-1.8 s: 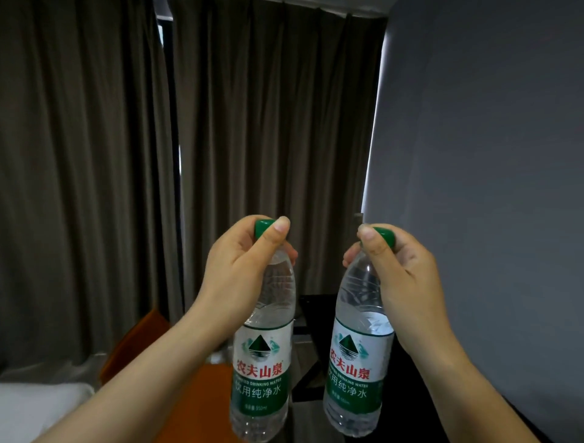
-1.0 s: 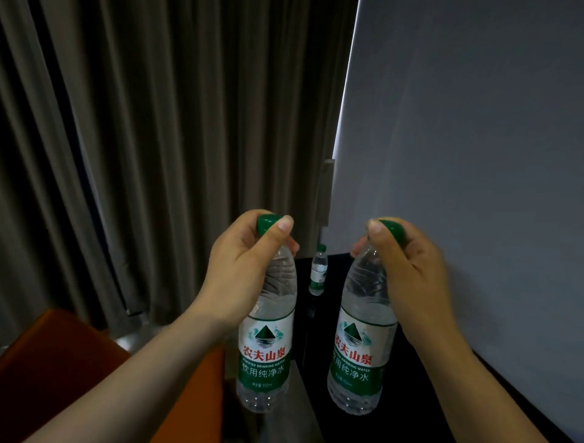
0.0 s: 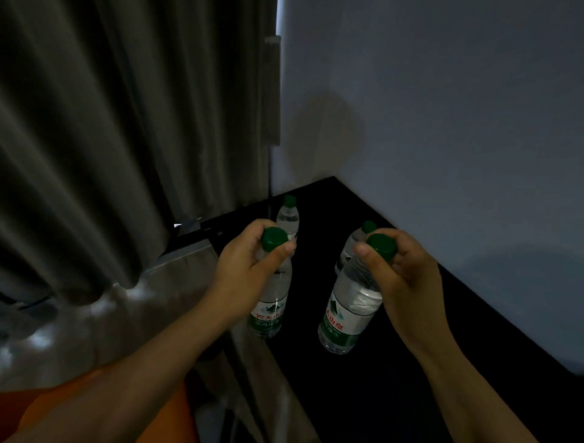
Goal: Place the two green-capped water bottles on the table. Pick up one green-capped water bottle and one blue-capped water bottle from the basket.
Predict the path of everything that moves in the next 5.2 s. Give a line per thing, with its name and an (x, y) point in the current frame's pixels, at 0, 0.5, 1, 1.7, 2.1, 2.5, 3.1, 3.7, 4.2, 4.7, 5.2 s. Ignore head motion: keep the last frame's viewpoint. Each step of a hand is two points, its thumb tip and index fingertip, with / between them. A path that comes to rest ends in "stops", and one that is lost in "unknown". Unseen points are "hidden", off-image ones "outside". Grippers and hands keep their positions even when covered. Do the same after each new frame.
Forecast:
green-capped water bottle: (271, 290) (277, 286) (282, 274) (283, 274) (284, 274) (284, 274) (281, 274) (281, 274) (281, 274) (281, 274) hidden
green-capped water bottle: (353, 298) (342, 289) (342, 284) (325, 267) (322, 265) (321, 266) (322, 269) (322, 269) (322, 269) (322, 269) hidden
left hand: (292, 242)/(284, 241) (292, 249)/(290, 246) (292, 246)/(290, 239) (296, 246)/(291, 243) (295, 246)/(291, 241) (295, 246)/(291, 242) (295, 245)/(290, 244) (300, 282)/(297, 270) (361, 314)/(362, 296) outside unknown
right hand: (357, 246)/(362, 249) (344, 252)/(349, 252) (343, 255)/(346, 253) (324, 240)/(331, 241) (322, 241)/(329, 238) (319, 247)/(326, 241) (339, 290)/(347, 273) (341, 306)/(349, 287) (403, 355)/(413, 331) outside unknown

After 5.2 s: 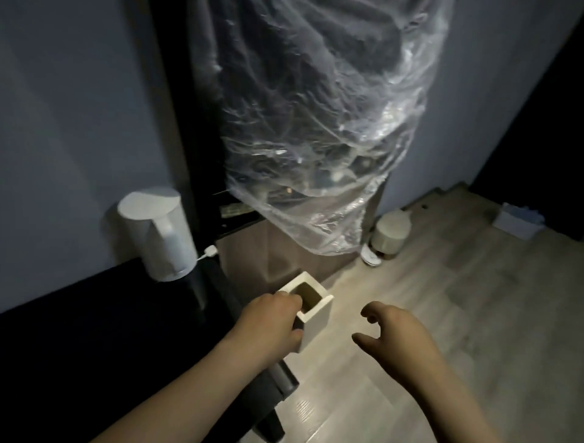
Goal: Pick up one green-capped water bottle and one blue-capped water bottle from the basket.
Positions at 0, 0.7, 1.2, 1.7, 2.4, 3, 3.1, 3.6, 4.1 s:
left hand: (305, 323)/(298, 306) (427, 273)/(425, 265) (487, 241)/(486, 234) (551, 209)/(545, 203) (557, 167)/(555, 164) (583, 152)/(579, 151) outside/(582, 150) (582, 145)/(577, 144) (578, 139)/(575, 139)
right hand: (350, 330)/(356, 307) (477, 299)/(485, 288) (528, 262)/(536, 255) outside outside outside outside outside outside

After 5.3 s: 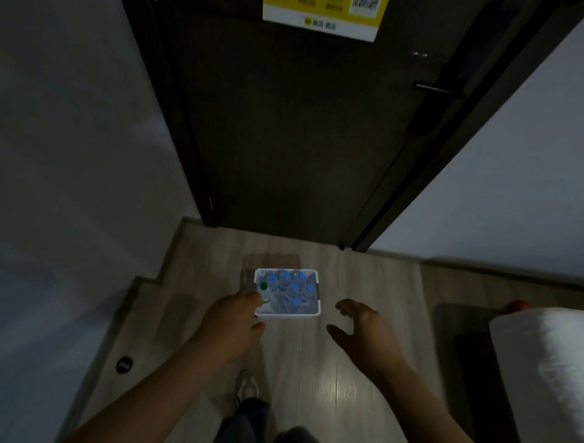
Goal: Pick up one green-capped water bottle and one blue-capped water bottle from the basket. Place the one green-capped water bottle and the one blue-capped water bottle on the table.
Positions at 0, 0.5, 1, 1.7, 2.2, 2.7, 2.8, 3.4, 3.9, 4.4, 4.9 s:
green-capped water bottle: (265, 291) (265, 291) (265, 291) (265, 291) (264, 293) (265, 289) (265, 285) (245, 242) (181, 163) (158, 176) hidden
blue-capped water bottle: (296, 304) (296, 304) (296, 304) (296, 304) (292, 305) (292, 294) (293, 290) (291, 239) (264, 159) (235, 103) outside
left hand: (267, 314)/(262, 304) (268, 290)/(262, 285) (267, 298)/(263, 291) (265, 293)/(262, 282) (267, 291)/(265, 285) (268, 284)/(265, 279) (268, 279)/(265, 275) (247, 231)/(245, 223) (170, 108)/(162, 97) (62, 47)/(82, 64) unknown
right hand: (325, 327)/(332, 304) (305, 298)/(311, 286) (294, 305)/(298, 295) (289, 305)/(291, 297) (288, 304)/(289, 299) (287, 290)/(290, 284) (288, 285)/(291, 279) (287, 230)/(289, 216) (256, 101)/(256, 102) (169, 12)/(195, 37) unknown

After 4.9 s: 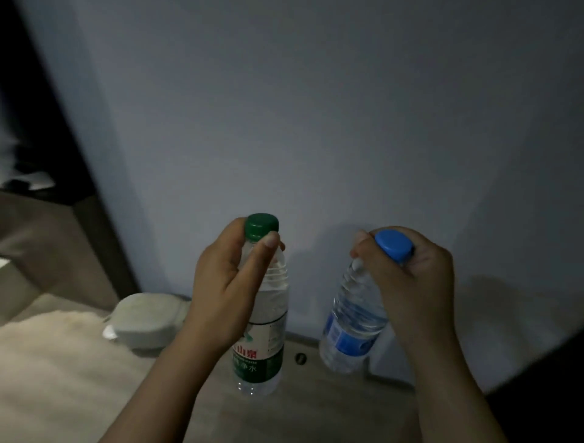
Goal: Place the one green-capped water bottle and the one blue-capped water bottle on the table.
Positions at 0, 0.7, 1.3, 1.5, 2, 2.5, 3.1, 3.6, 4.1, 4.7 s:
green-capped water bottle: (262, 309) outside hidden hidden hidden hidden outside outside outside outside
blue-capped water bottle: (360, 306) outside outside outside outside outside outside outside outside outside
left hand: (269, 232)/(279, 238) outside unknown
right hand: (360, 237)/(361, 256) outside outside outside outside outside outside outside outside outside

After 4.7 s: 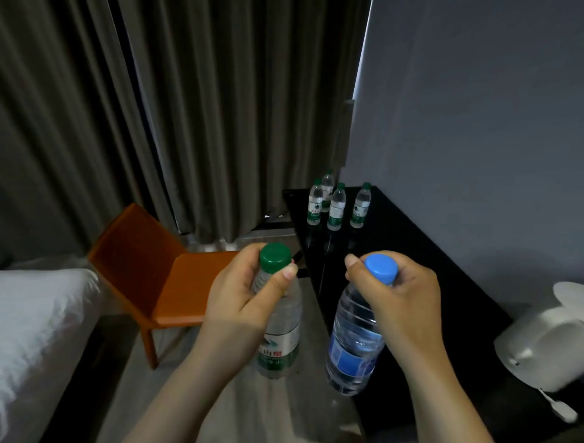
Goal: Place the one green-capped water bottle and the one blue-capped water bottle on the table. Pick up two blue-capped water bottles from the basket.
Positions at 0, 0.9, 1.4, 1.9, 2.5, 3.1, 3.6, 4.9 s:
green-capped water bottle: (278, 315) (279, 181) (303, 190) (323, 193) (326, 193) (325, 195) (319, 201) hidden
blue-capped water bottle: (359, 329) (307, 186) (324, 184) (344, 189) (349, 192) (348, 195) (345, 194) hidden
left hand: (294, 267)/(291, 261) (296, 181)/(291, 182) (311, 193)/(309, 191) (326, 196)/(325, 194) (327, 196)/(325, 194) (327, 198)/(324, 197) (333, 190)/(335, 186) (275, 321)/(294, 331)
right hand: (348, 257)/(358, 280) (317, 187)/(322, 196) (331, 190)/(333, 190) (346, 197)/(348, 195) (349, 199)/(352, 197) (348, 201)/(354, 198) (352, 220)/(359, 219) (240, 371)/(259, 393)

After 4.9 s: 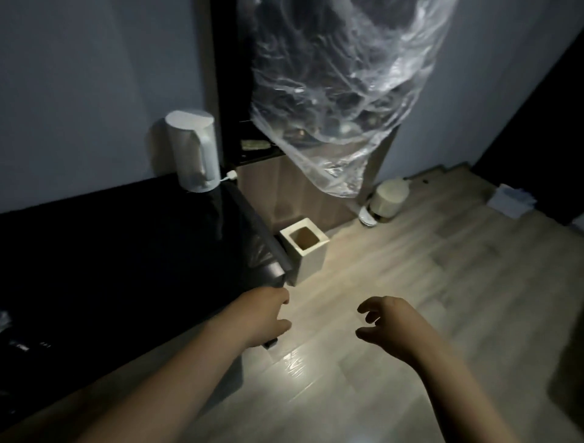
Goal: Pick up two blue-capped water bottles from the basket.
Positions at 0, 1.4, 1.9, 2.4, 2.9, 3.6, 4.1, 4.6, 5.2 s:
left hand: (293, 321)/(291, 299) (509, 226)/(507, 218) (563, 201)/(557, 197) (571, 177)/(566, 174) (560, 151)/(556, 150) (574, 137)/(570, 137) (568, 128)/(564, 128) (567, 120)/(564, 121) outside/(581, 125)
right hand: (357, 332)/(357, 309) (553, 248)/(555, 241) outside outside outside outside outside outside outside

